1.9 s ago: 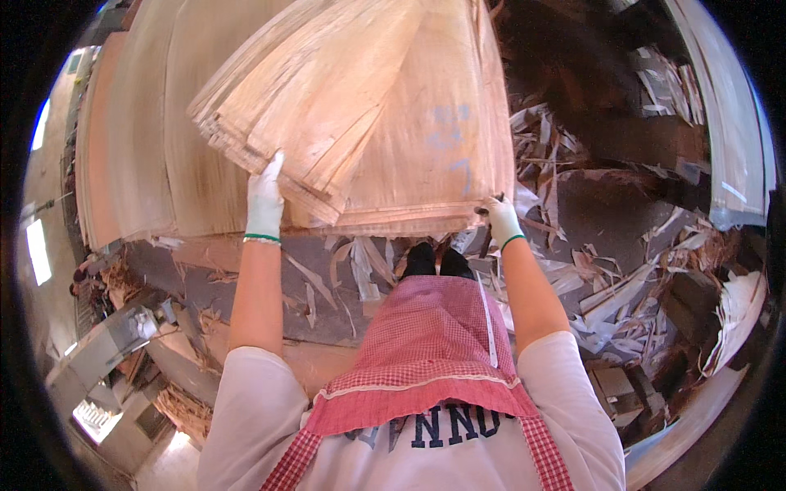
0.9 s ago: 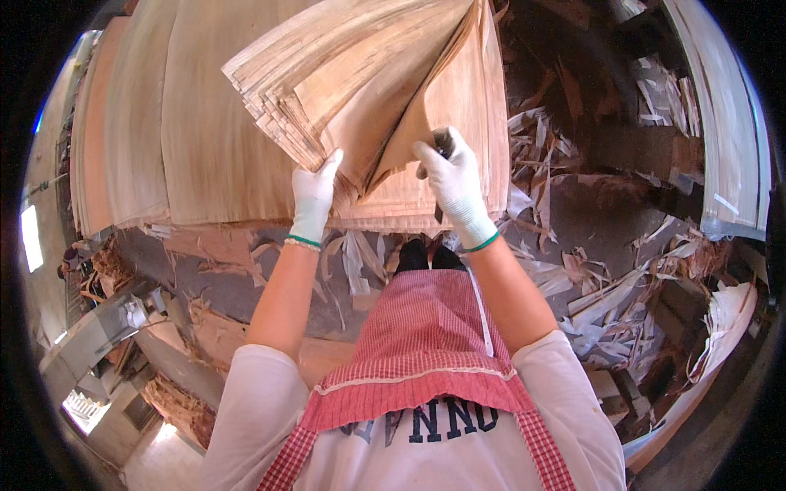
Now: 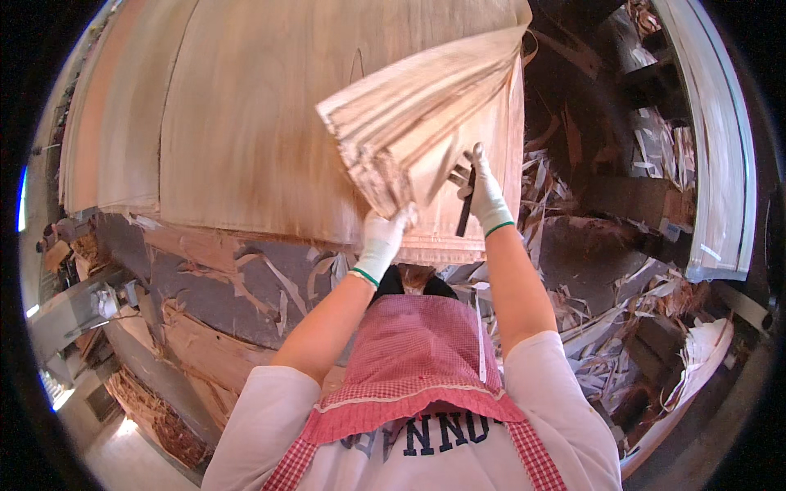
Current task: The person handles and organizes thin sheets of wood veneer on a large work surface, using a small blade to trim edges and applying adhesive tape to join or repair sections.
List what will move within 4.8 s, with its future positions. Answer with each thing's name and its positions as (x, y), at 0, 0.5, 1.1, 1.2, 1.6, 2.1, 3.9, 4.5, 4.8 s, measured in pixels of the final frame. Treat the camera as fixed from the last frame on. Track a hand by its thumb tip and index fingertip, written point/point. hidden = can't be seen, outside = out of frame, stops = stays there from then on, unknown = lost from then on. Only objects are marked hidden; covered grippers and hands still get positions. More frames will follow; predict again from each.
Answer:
bundle of pale veneer sheets: (344, 117) (335, 141) (286, 129) (295, 126) (300, 112) (277, 97) (345, 33) stops
small black knife: (468, 199) hidden hidden hidden hidden hidden hidden hidden (727, 204)
left hand: (417, 207)/(410, 210) (365, 281)/(365, 272) (228, 219)/(251, 195) (229, 200)/(255, 182) (254, 180)/(261, 176) (273, 189)/(280, 189) (350, 282)/(340, 279) (586, 185)/(576, 175) (726, 191)/(722, 187)
right hand: (481, 148)/(466, 156) (486, 184)/(488, 187) (520, 88)/(500, 85) (530, 109)/(513, 106) (545, 170)/(531, 167) (506, 172)/(494, 169) (517, 446)/(513, 435) (684, 359)/(681, 354) (724, 196)/(721, 196)

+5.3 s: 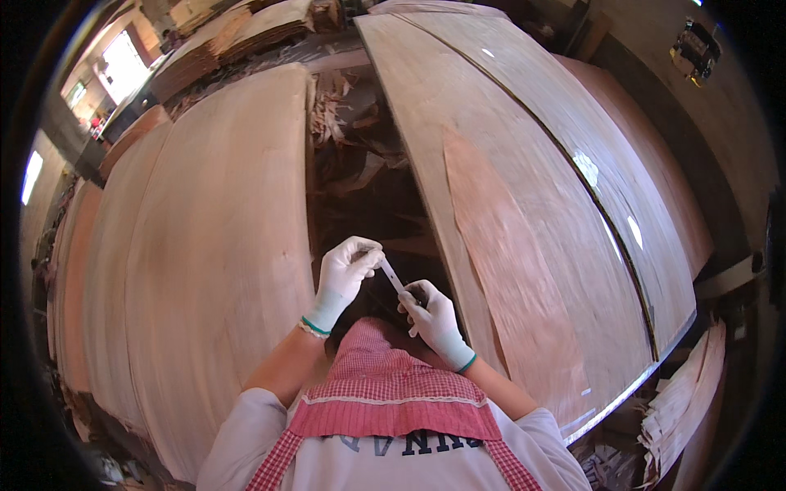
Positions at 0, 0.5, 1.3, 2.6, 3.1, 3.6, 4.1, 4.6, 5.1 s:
small black knife: (418, 298) (420, 222) (427, 172) (453, 267) (457, 271) (493, 280) (515, 297) (536, 334) (517, 357)
strip of white tape: (393, 277) (414, 194) (434, 150) (428, 250) (455, 259) (513, 253) (524, 262) (552, 301) (521, 339)
left hand: (376, 253)/(378, 248) (413, 169)/(413, 167) (449, 133)/(449, 127) (435, 251)/(463, 253) (463, 254)/(464, 257) (541, 235)/(545, 231) (546, 242)/(559, 236) (528, 251)/(545, 244) (535, 315)/(553, 318)
right hand: (404, 295)/(404, 297) (413, 217)/(411, 222) (426, 161)/(424, 166) (455, 253)/(447, 260) (458, 261)/(463, 266) (497, 265)/(492, 269) (522, 278)/(517, 282) (545, 313)/(542, 319) (519, 341)/(510, 347)

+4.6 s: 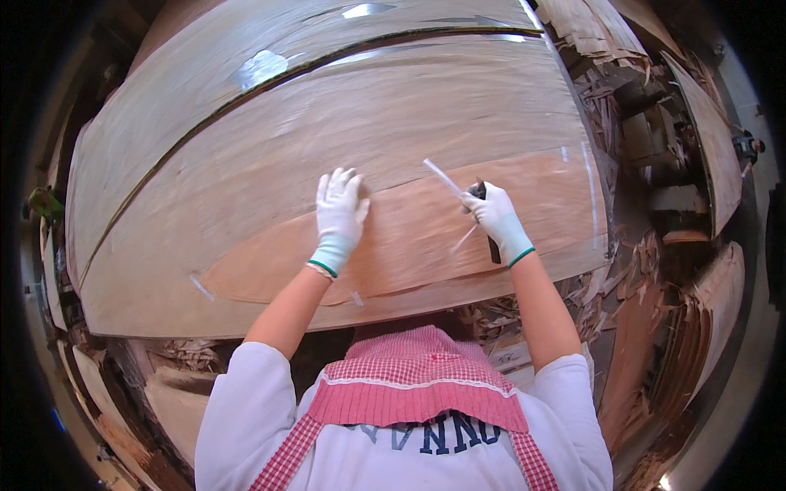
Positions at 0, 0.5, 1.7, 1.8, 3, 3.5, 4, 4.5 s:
small black knife: (486, 218) (506, 248) (533, 378) (533, 376) (516, 273) (564, 295) (545, 334) (569, 366)
strip of white tape: (447, 180) (486, 238) hidden hidden hidden hidden hidden hidden
large pale veneer sheet with holes: (319, 129) (319, 129) (319, 129) (319, 129) (320, 109) (316, 102) (355, 95) (355, 95)
tapered reddish veneer patch: (411, 233) (411, 233) (411, 233) (411, 233) (404, 193) (435, 173) (460, 222) (460, 222)
narrow pale veneer offcut: hidden hidden hidden hidden (543, 255) (584, 250) (590, 294) (607, 297)
left hand: (371, 201)/(365, 175) (459, 208)/(468, 184) (457, 295)/(470, 271) (448, 304)/(461, 279) (397, 236)/(399, 228) (403, 282)/(410, 272) (458, 313)/(467, 291) (517, 193)/(519, 175)
right hand: (462, 196)/(467, 202) (489, 242)/(492, 252) (524, 386)/(525, 382) (519, 394)/(520, 389) (515, 252)/(508, 255) (566, 273)/(561, 275) (553, 323)/(550, 324) (583, 352)/(579, 353)

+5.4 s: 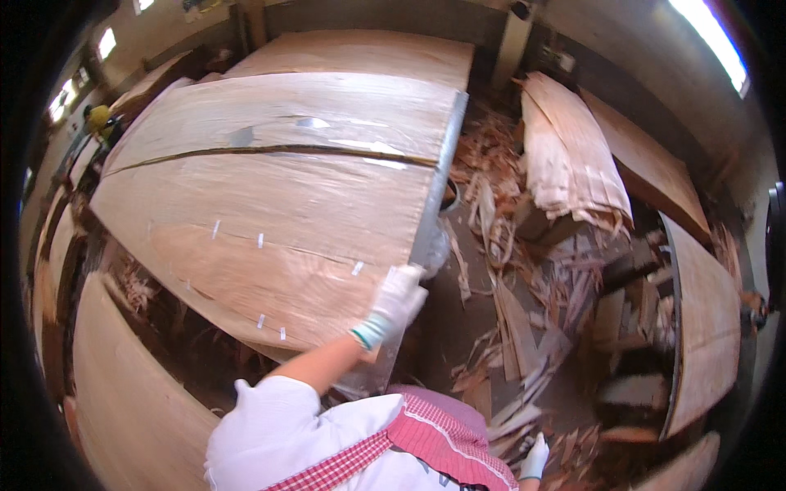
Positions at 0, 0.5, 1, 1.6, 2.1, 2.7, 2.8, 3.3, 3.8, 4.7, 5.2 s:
small black knife: (506, 395) (579, 322) (563, 239) (552, 159) (461, 116) (450, 85) (453, 92) (463, 110) (449, 110) (485, 118) (596, 174)
large pale veneer sheet with holes: (282, 184) (282, 184) (282, 184) (282, 184) (307, 160) (286, 148) (283, 150) (289, 144) (284, 146) (334, 67) (334, 67)
tapered reddish veneer patch: (258, 282) (258, 282) (258, 282) (257, 283) (256, 283) (277, 295) (275, 303) (281, 316) (268, 317) hidden hidden
long thin wooden stick: (270, 149) (270, 149) (294, 136) (283, 168) (278, 216) (273, 184) (269, 198) (255, 201) (255, 208) (171, 362) (171, 362)
left hand: (420, 291)/(420, 273) (454, 245)/(445, 237) (404, 171)/(379, 167) (358, 170)/(354, 175) (404, 267)/(413, 270) (404, 252)/(412, 248) (394, 262)/(397, 260) (412, 283)/(410, 288) (388, 274)/(388, 281) (332, 223)/(318, 231) (424, 85)/(419, 84)
right hand: (542, 433)/(533, 435) (582, 307)/(578, 313) (562, 226)/(559, 232) (544, 149)/(541, 153) (449, 104)/(452, 105) (438, 75)/(437, 75) (442, 84)/(442, 83) (456, 115)/(455, 113) (443, 114)/(444, 113) (481, 115)/(481, 123) (594, 173)/(601, 174)

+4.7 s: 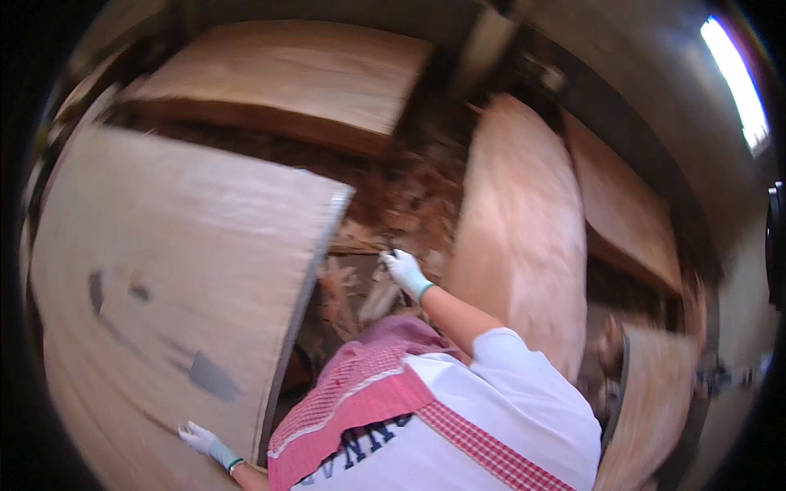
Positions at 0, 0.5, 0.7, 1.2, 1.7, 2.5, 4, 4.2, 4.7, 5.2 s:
small black knife: (393, 255) (553, 335) (554, 358) (539, 370) (613, 331) (425, 54) (155, 57) (129, 67) (93, 72) (91, 105)
long reddish veneer strip: (522, 233) (522, 233) (604, 248) (576, 223) (565, 144) (270, 130) (148, 120) (129, 126) (91, 140) (91, 128)
left hand: (186, 421)/(178, 422) (278, 217)/(276, 208) (379, 191)/(380, 188) (545, 212)/(534, 217) (535, 122)/(537, 126) (193, 101)/(177, 107) (95, 105)/(92, 112) (87, 120)/(86, 127) (87, 109)/(85, 116) (119, 122)/(116, 125)
right hand: (384, 255)/(385, 262) (551, 332)/(561, 335) (549, 348)/(557, 346) (536, 368)/(537, 369) (609, 330)/(614, 330) (424, 56)/(421, 52) (156, 59)/(154, 58) (130, 68)/(129, 68) (91, 74)/(90, 77) (91, 107)/(89, 107)

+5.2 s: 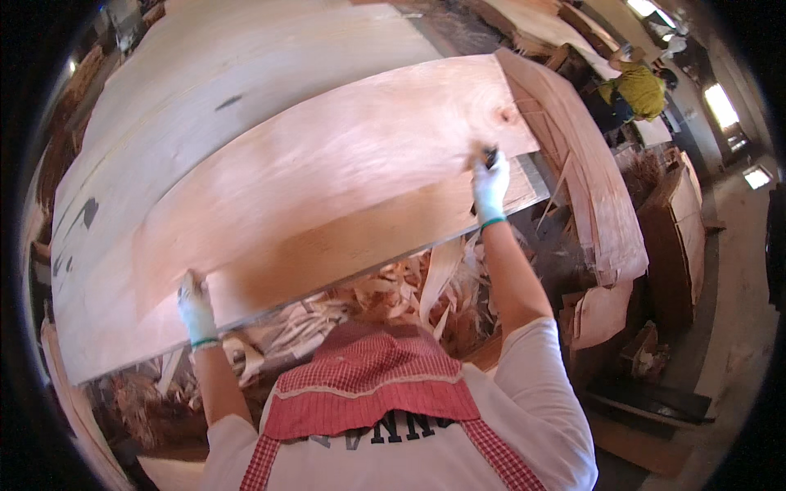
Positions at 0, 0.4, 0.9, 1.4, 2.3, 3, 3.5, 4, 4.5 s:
small black knife: (488, 162) (506, 177) (494, 211) (497, 209) (503, 198) (408, 210) (405, 210) (407, 210) (375, 213)
long reddish veneer strip: (338, 166) (340, 199) (380, 204) (374, 210) (330, 222) (329, 224) (310, 233) (316, 220) (272, 239)
left hand: (200, 280)/(191, 271) (240, 280)/(244, 278) (241, 298)/(243, 294) (257, 286)/(257, 285) (260, 291)/(261, 295) (212, 215)/(203, 218) (225, 261)/(214, 262) (340, 239)/(324, 226) (189, 281)/(179, 270)
right hand: (477, 159)/(485, 151) (497, 172)/(503, 165) (488, 211)/(491, 204) (493, 210)/(497, 204) (497, 198)/(500, 195) (399, 217)/(407, 210) (396, 217)/(402, 210) (397, 214)/(402, 209) (377, 219)/(378, 216)

